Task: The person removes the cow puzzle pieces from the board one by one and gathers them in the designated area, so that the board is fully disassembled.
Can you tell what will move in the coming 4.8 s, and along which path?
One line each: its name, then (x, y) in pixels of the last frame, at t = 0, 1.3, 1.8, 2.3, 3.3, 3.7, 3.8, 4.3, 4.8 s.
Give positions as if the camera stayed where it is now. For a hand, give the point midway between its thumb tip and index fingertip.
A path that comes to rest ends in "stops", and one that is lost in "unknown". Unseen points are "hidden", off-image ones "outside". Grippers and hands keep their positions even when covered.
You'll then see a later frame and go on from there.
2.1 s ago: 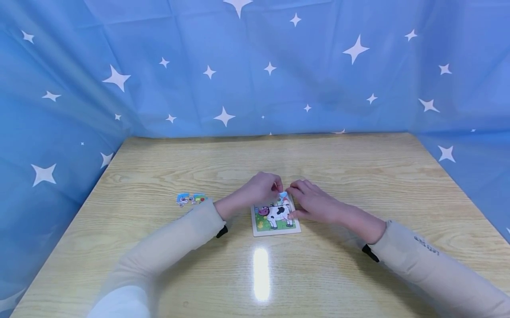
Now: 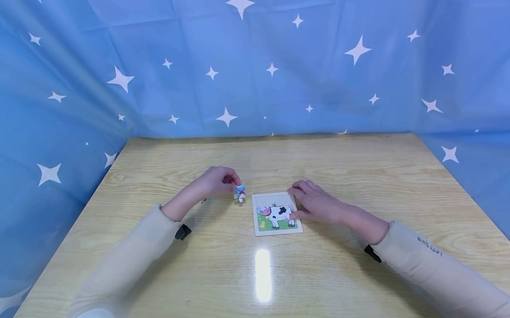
blue windmill puzzle piece: (240, 193) (218, 198) stops
left hand: (242, 188) (221, 193) (220, 194) (219, 193) (224, 194) (232, 198) (235, 199) (245, 202) (253, 206)

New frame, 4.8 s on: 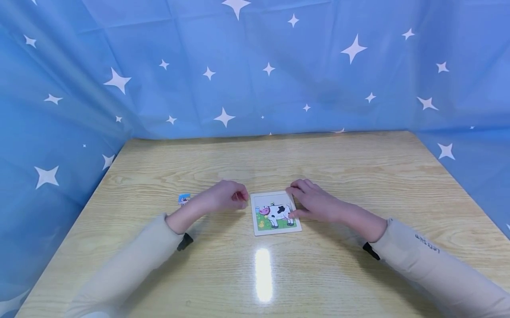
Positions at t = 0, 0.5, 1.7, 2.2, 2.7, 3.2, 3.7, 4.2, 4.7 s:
left hand: (252, 205) (262, 209) (270, 214) (270, 214) (271, 214) (272, 216) (275, 216) (273, 215) (266, 211)
right hand: (293, 203) (293, 204) (291, 207) (289, 212) stops

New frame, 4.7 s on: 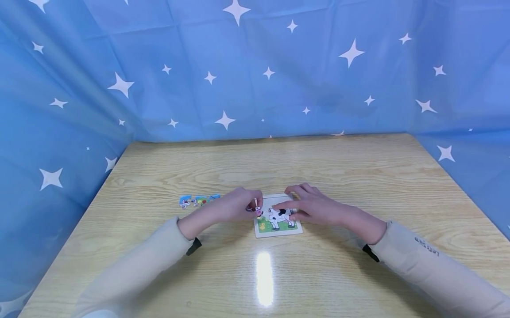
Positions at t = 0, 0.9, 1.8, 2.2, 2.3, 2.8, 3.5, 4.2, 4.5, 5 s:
pink cow head puzzle piece: (257, 211) (238, 210) (213, 207) (201, 207) (198, 207) (187, 209) (181, 212) stops
left hand: (265, 213) (246, 211) (222, 208) (210, 208) (207, 208) (195, 210) (189, 214) (190, 215) (189, 213) (189, 210)

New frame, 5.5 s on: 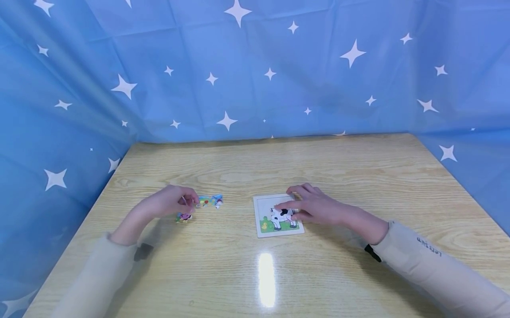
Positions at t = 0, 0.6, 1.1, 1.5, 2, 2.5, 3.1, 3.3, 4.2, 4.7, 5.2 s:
left hand: (201, 209) (221, 210) (237, 210) (251, 209) (261, 213) (267, 213) (273, 213) (275, 213) stops

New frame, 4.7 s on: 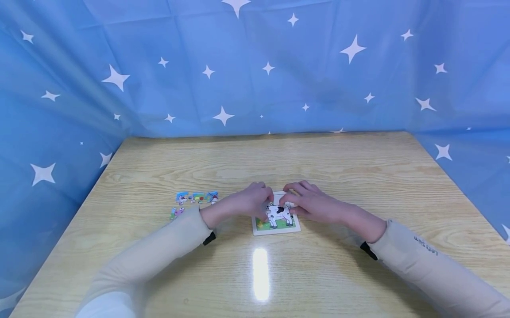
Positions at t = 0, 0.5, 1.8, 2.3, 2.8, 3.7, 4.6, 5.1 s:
black-and-white cow body puzzle piece: (274, 210) (274, 210) (264, 210) (250, 210) (236, 211) (213, 213) (197, 213) (194, 213)
left hand: (276, 213) (275, 210) (266, 201) (254, 201) (241, 201) (218, 204) (203, 205) (199, 205)

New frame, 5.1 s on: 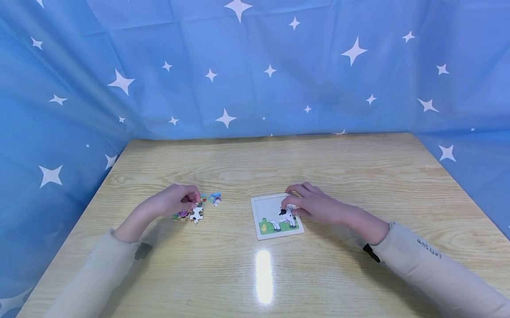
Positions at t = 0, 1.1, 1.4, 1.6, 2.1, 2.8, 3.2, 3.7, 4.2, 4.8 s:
left hand: (202, 206) (208, 206) (214, 205) (221, 205) (237, 209) (262, 212) (273, 214) (283, 216) (286, 216) (287, 217)

